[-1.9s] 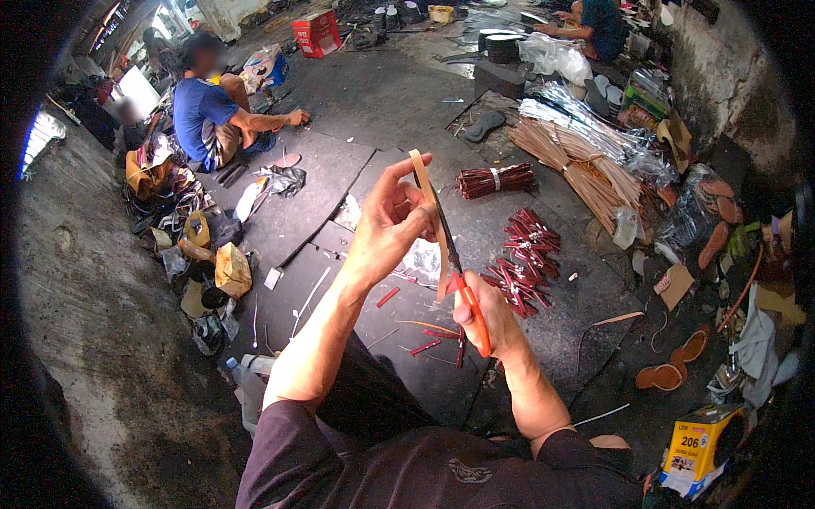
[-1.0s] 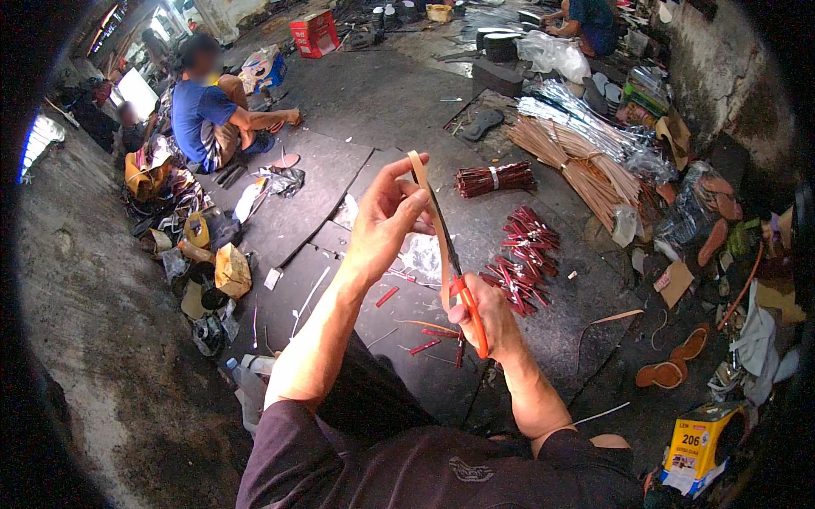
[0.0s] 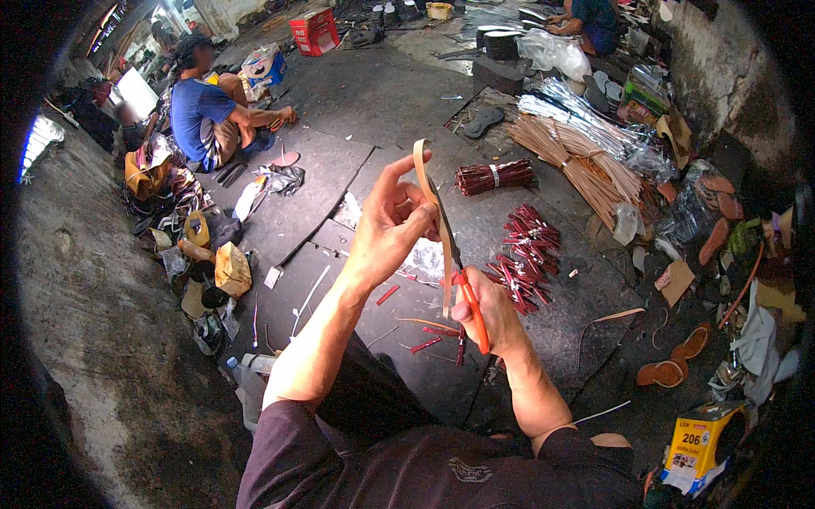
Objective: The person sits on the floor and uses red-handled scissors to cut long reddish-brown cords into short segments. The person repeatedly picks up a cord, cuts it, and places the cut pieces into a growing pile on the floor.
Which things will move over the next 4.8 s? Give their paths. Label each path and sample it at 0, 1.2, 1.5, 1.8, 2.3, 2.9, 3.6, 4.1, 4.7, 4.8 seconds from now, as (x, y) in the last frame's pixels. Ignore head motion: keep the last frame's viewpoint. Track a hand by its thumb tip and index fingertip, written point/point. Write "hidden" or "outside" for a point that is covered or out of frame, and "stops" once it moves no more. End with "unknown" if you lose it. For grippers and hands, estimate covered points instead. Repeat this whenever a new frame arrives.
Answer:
red-handled scissors: (462, 272) (459, 275) (461, 272) (461, 273) (518, 242) (491, 250) (514, 236) (510, 237) (501, 243) (496, 246)
long tan and maroon strap: (438, 214) (431, 207) (435, 207) (437, 212) (464, 224) (449, 228) (475, 247) (473, 257) (465, 247) (456, 233)
left hand: (434, 207)/(424, 155) (425, 194)/(415, 151) (436, 209)/(426, 158) (438, 211)/(427, 157) (468, 243)/(459, 185) (431, 196)/(437, 197) (459, 249)/(472, 236) (466, 239)/(471, 249) (460, 238)/(464, 228) (450, 223)/(453, 208)
right hand: (448, 315)/(453, 282) (449, 315)/(455, 288) (449, 314)/(452, 282) (447, 310)/(455, 284) (466, 270)/(485, 246) (464, 279)/(478, 263) (497, 249)/(477, 278) (476, 265)/(479, 262) (468, 269)/(473, 268) (469, 280)/(470, 274)

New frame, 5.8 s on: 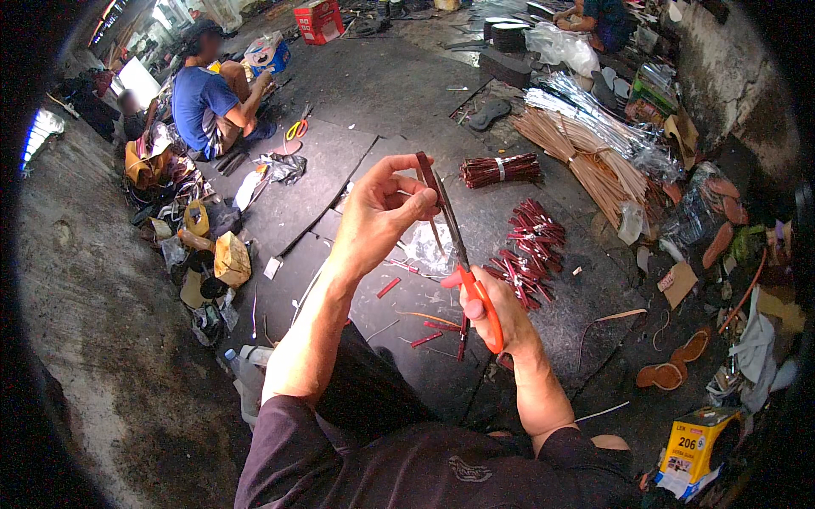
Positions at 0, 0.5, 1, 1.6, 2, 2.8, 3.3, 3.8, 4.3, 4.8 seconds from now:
red-handled scissors: (465, 268) (468, 270) (468, 270) (473, 266) (472, 269) (599, 314) (610, 316) stops
long tan and maroon strap: (433, 199) (433, 192) (436, 190) (445, 193) (445, 195) (450, 245) (478, 286) (480, 298) (463, 293) (513, 175)
short maroon strip: (462, 340) (462, 340) (462, 340) (462, 340) (462, 340) (462, 340) (462, 340) (461, 330) (455, 326) (474, 170)
left hand: (434, 194)/(429, 162) (434, 193)/(430, 160) (437, 196)/(432, 161) (448, 211)/(438, 156) (453, 216)/(440, 154) (448, 247)/(447, 244) (478, 290)/(475, 266) (446, 278)/(450, 246) (447, 284)/(444, 256) (479, 191)/(480, 163)
right hand: (462, 310)/(454, 283) (464, 312)/(456, 286) (463, 312)/(456, 286) (470, 314)/(456, 281) (467, 314)/(459, 285) (598, 303)/(614, 310) (484, 282)/(473, 288) (460, 328)/(471, 324) (452, 319)/(459, 319) (522, 162)/(521, 156)

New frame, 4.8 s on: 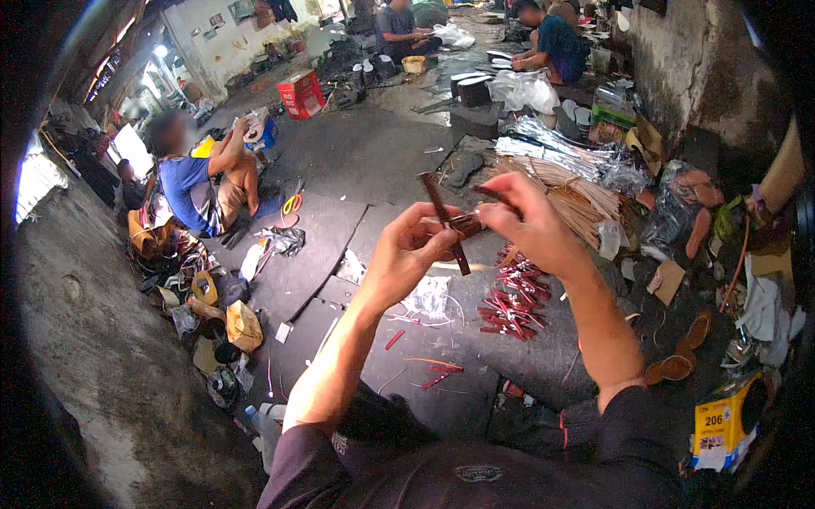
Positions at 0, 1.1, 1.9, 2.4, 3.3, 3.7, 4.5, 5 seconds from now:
long tan and maroon strap: (478, 221) (469, 257) (472, 270) (474, 268) (479, 265) (478, 265) (492, 295) (539, 305)
short maroon strip: (444, 223) (450, 245) (447, 263) (456, 256) (461, 256) (461, 255) (468, 260) (469, 324)
left hand: (453, 238)/(452, 216) (442, 243)/(455, 235) (454, 262)/(457, 254) (452, 255)/(459, 262) (446, 252)/(465, 251) (445, 252)/(466, 252) (469, 268)/(469, 256) (462, 321)/(454, 317)
right hand: (481, 210)/(483, 205) (479, 266)/(483, 270) (482, 277)/(484, 284) (483, 269)/(492, 279) (490, 270)/(491, 271) (488, 269)/(489, 274) (488, 284)/(492, 283) (534, 245)/(523, 250)

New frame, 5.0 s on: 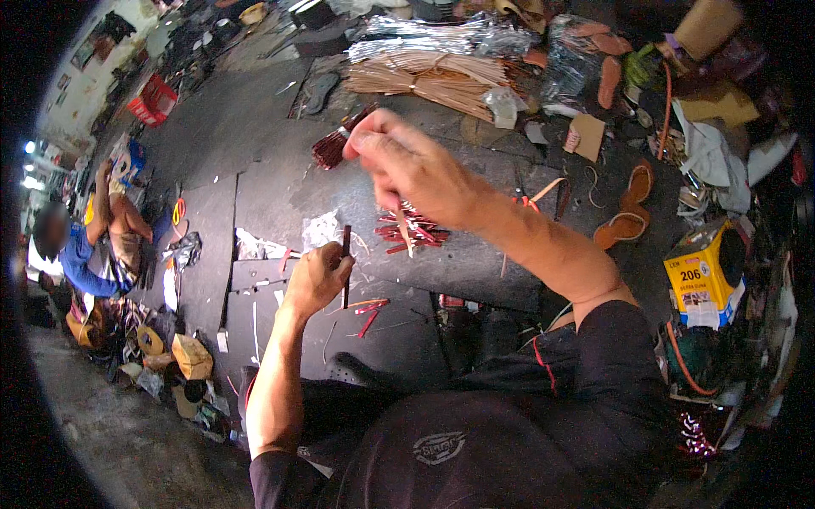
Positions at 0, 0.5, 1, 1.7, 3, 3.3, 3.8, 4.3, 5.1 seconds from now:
long tan and maroon strap: (400, 221) (397, 260) (395, 280) (339, 206) (385, 307) stops
short maroon strip: (346, 266) (315, 205) (299, 207) (328, 217) (268, 205) (275, 220) (289, 223) (278, 155) (247, 194)
short maroon strip: hidden hidden hidden hidden hidden hidden hidden (341, 103) (302, 183)
left hand: (348, 261)/(341, 258) (321, 217)/(323, 217) (293, 200)/(299, 200) (323, 213)/(324, 213) (255, 198)/(266, 195) (268, 214)/(274, 213) (288, 222)/(288, 221) (290, 141)/(295, 135) (251, 189)/(264, 174)
right hand: (355, 150)/(351, 162) (362, 232)/(336, 245) (352, 247)/(356, 257) (333, 220)/(337, 207) (383, 237)/(393, 238) (426, 218)/(432, 198) (401, 226)/(390, 191) (349, 117)/(356, 117) (301, 192)/(298, 183)

